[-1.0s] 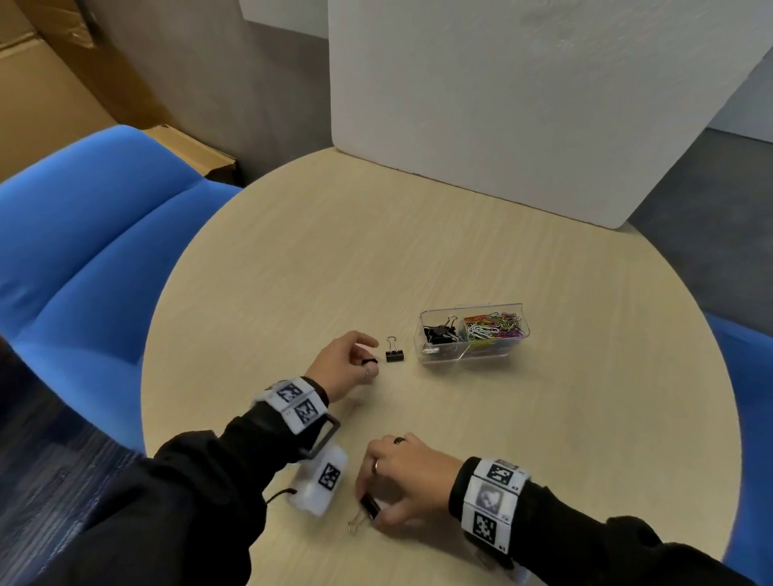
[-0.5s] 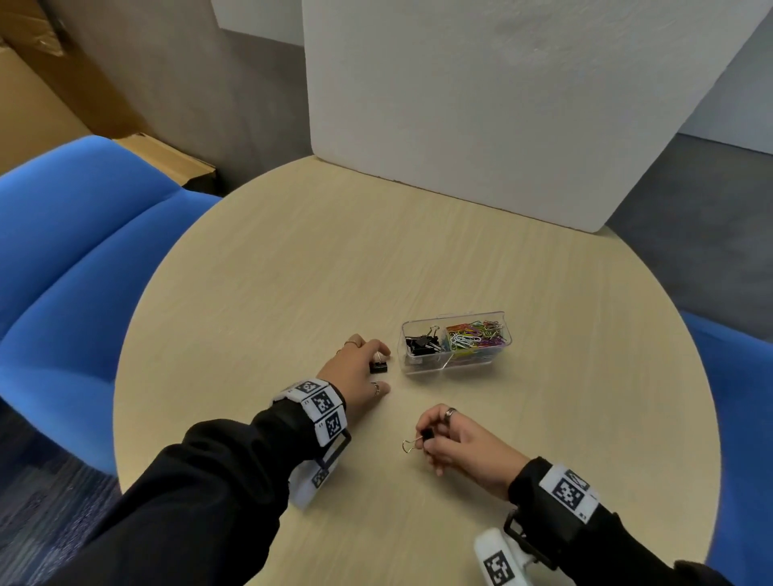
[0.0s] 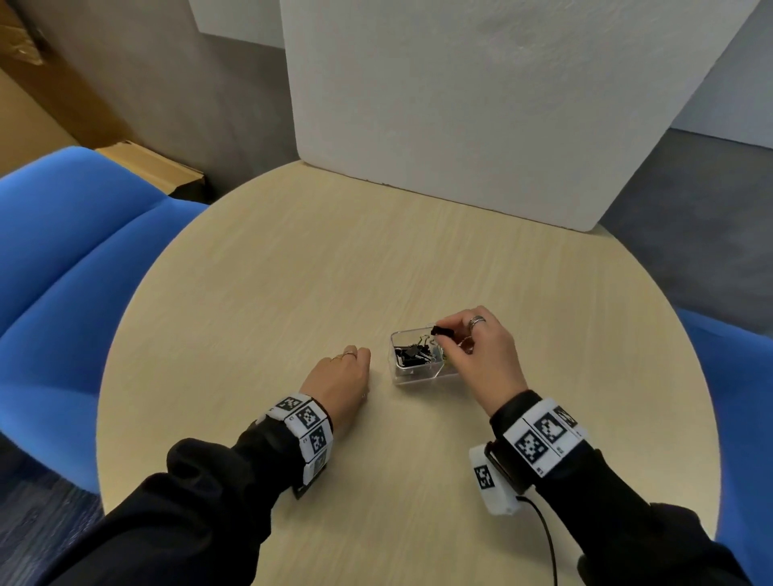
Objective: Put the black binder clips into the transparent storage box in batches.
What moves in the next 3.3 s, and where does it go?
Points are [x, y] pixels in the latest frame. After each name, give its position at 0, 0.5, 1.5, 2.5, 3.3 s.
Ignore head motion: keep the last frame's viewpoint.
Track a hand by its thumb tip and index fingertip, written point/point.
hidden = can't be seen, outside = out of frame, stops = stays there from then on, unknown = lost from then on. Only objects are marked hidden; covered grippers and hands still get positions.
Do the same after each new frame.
black binder clip: [370, 365] [371, 350] [353, 353] hidden hidden
left hand: [359, 370]/[362, 358] [379, 335]/[389, 338] [350, 350]/[373, 335] [404, 366]/[412, 355] [417, 358]/[418, 314]
right hand: [440, 334]/[437, 326] [431, 348]/[432, 329] [400, 339]/[411, 332] [458, 342]/[456, 313] [463, 359]/[458, 309]

